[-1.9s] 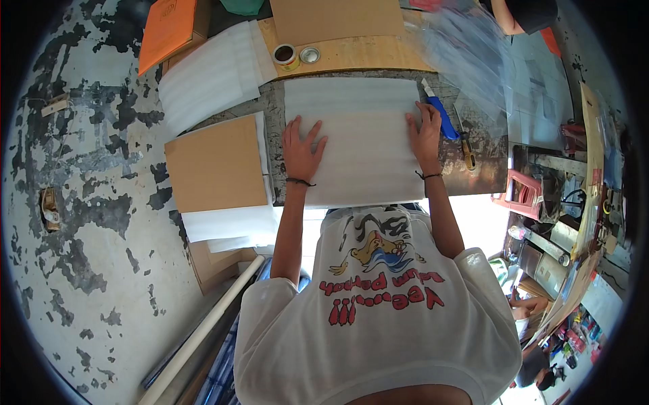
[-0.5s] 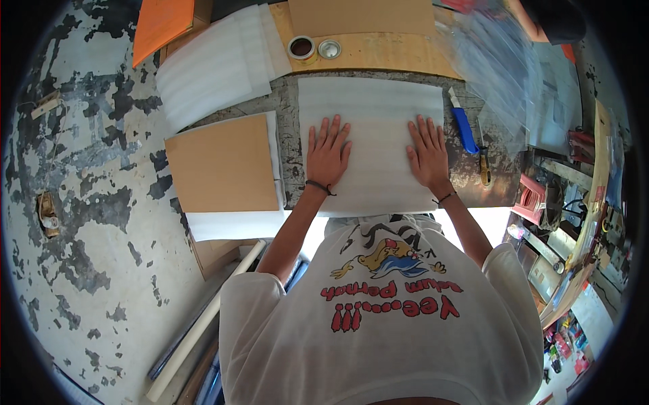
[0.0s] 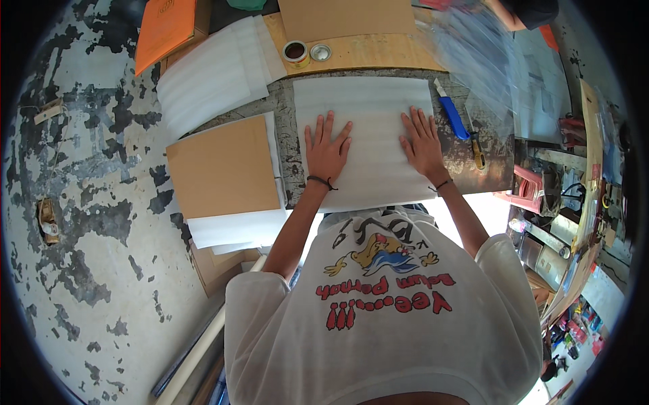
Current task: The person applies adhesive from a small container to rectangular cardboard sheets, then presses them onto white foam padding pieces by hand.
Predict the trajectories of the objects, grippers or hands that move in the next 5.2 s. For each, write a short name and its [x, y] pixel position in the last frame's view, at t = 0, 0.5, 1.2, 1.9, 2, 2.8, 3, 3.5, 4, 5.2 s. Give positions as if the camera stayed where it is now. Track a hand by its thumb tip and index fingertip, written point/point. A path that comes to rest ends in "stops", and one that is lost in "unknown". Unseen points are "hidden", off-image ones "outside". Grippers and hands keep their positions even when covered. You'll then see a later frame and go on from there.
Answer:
white foam sheet: [365, 141] [365, 139] [362, 134] [363, 133] [363, 134] [365, 127] [364, 127] [367, 131] stops
left hand: [349, 139]/[351, 123] [349, 137]/[352, 121] [343, 135]/[348, 120] [336, 142]/[340, 122] [336, 141]/[340, 122] [338, 136]/[342, 121] [337, 137]/[340, 125] [341, 200]/[339, 200] [369, 195]/[365, 194] [356, 209]/[365, 212]
right hand: [404, 137]/[403, 114] [368, 153]/[367, 127] [407, 147]/[417, 121] [412, 142]/[412, 123] [413, 142]/[413, 124] [418, 143]/[422, 125] [417, 144]/[423, 127] [420, 144]/[425, 127] [428, 131]/[436, 116] [429, 133]/[424, 128]

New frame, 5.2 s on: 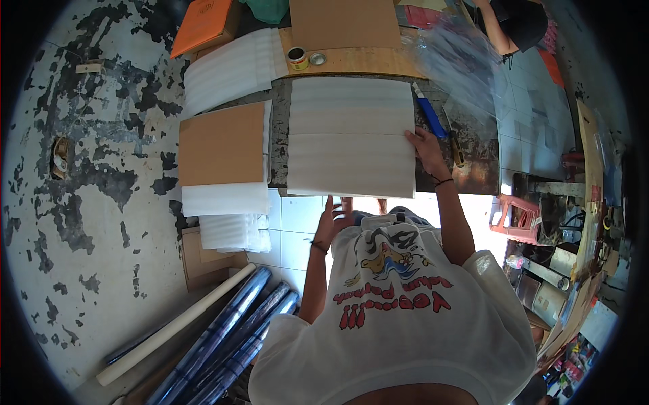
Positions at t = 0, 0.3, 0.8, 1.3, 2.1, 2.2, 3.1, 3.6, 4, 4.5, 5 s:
white foam sheet: [352, 135] [355, 133] [358, 129] [298, 134] [229, 94] [229, 99] [232, 73] stops
stack of cardboard sheets with foam padding: hidden hidden hidden hidden [195, 176] [195, 176] [217, 153] [215, 153] [222, 154] [218, 157] [216, 156]
left hand: [334, 200]/[344, 207] [285, 155]/[285, 154] [291, 131]/[291, 130] [223, 168]/[213, 154] [154, 144]/[152, 143] [154, 147]/[152, 144] [183, 162]/[181, 156] [178, 167]/[178, 159] [193, 206]/[187, 211] stops
right hand: [407, 130]/[404, 130] [412, 130]/[410, 125] [425, 121]/[421, 116] [359, 106]/[358, 108] [255, 103]/[258, 98] [256, 113]/[254, 106] [277, 159]/[267, 155] [277, 155]/[263, 151] [210, 115]/[209, 106] [211, 121]/[212, 108] [212, 117]/[213, 103]

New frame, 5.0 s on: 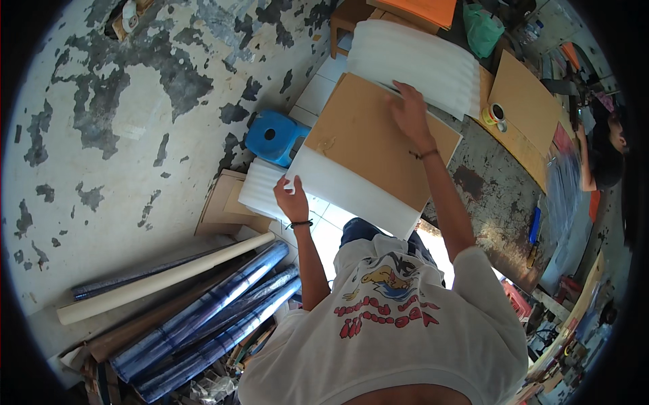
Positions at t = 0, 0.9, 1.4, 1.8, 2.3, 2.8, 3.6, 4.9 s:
left hand: [296, 178]/[285, 174] [317, 103]/[319, 101] [318, 108]/[316, 99] [332, 104]/[328, 88] [349, 107]/[345, 87] [345, 103]/[339, 83] [328, 89]/[324, 89] [401, 202]/[418, 168]
right hand: [390, 100]/[397, 85] [436, 158]/[449, 150] [429, 156]/[448, 148] [430, 156]/[450, 147] [418, 150]/[433, 133] [436, 153]/[454, 142] [448, 160]/[453, 149] [436, 178]/[436, 176]

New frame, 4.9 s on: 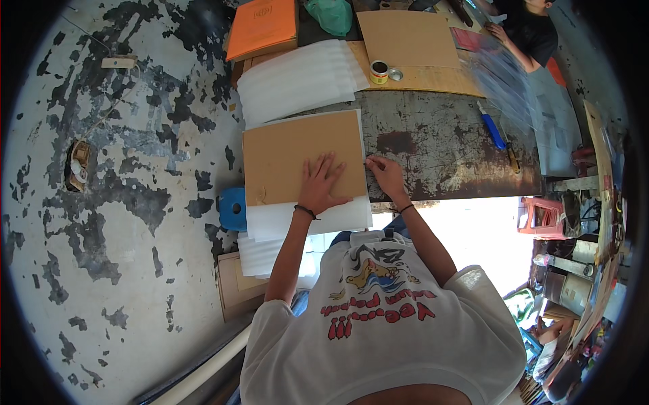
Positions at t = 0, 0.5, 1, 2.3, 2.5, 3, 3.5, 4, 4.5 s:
left hand: [349, 200]/[344, 163] [350, 198]/[345, 163] [349, 198]/[345, 164] [375, 165]/[367, 155] [433, 170]/[428, 159] [458, 168]/[455, 161] [451, 162]/[450, 158] [447, 159]/[446, 157] [456, 158]/[450, 157]
right hand: [368, 161]/[370, 159] [367, 160]/[367, 160] [368, 162]/[368, 161] [442, 171]/[439, 173] [447, 172]/[444, 174] [457, 165]/[450, 167] [462, 154]/[450, 163] [465, 150]/[452, 162] [457, 162]/[454, 167]

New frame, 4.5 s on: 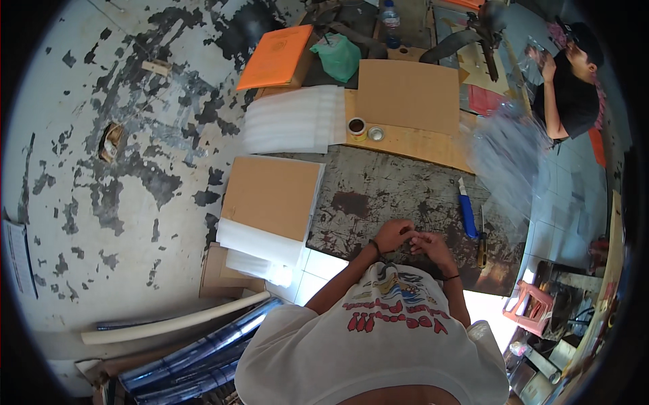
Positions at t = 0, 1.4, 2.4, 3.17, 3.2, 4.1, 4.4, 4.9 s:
left hand: [414, 233]/[410, 229] [416, 232]/[414, 229] [401, 200]/[404, 205] [391, 205]/[393, 199] [391, 207]/[393, 200] [395, 193]/[397, 213] [409, 209]/[412, 203] [425, 236]/[417, 218]
right hand: [416, 237]/[413, 241] [435, 222]/[417, 229] [431, 199]/[402, 203] [443, 198]/[396, 199] [443, 198]/[397, 199] [456, 195]/[419, 196] [468, 191]/[441, 186] [449, 209]/[440, 215]

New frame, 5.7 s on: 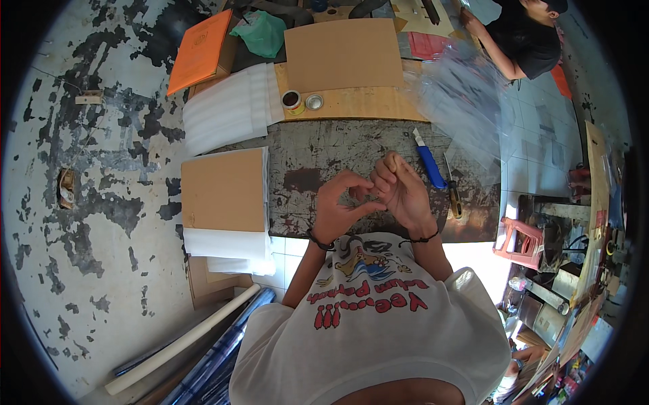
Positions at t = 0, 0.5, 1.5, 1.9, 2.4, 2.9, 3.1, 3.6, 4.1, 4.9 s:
small yellow-labelled jar of dark liquid: [293, 102] [293, 102] [293, 102] [293, 102] [293, 102] [293, 102] [293, 102] [293, 102] [293, 107] [337, 183]
left hand: [382, 209]/[370, 186] [378, 203]/[368, 185] [378, 190]/[372, 183] [384, 134]/[383, 110] [369, 167]/[370, 166] [350, 200]/[347, 201] [340, 209]/[338, 204] [303, 116]/[274, 106] [308, 107]/[288, 100] [374, 240]/[341, 120]
right hand: [401, 154]/[391, 171] [385, 166]/[377, 171] [437, 119]/[399, 108] [430, 138]/[387, 127] [405, 168]/[378, 170] [373, 188]/[372, 190] [371, 186]/[373, 189] [369, 182]/[378, 185] [373, 182]/[372, 183] [376, 179]/[380, 182]

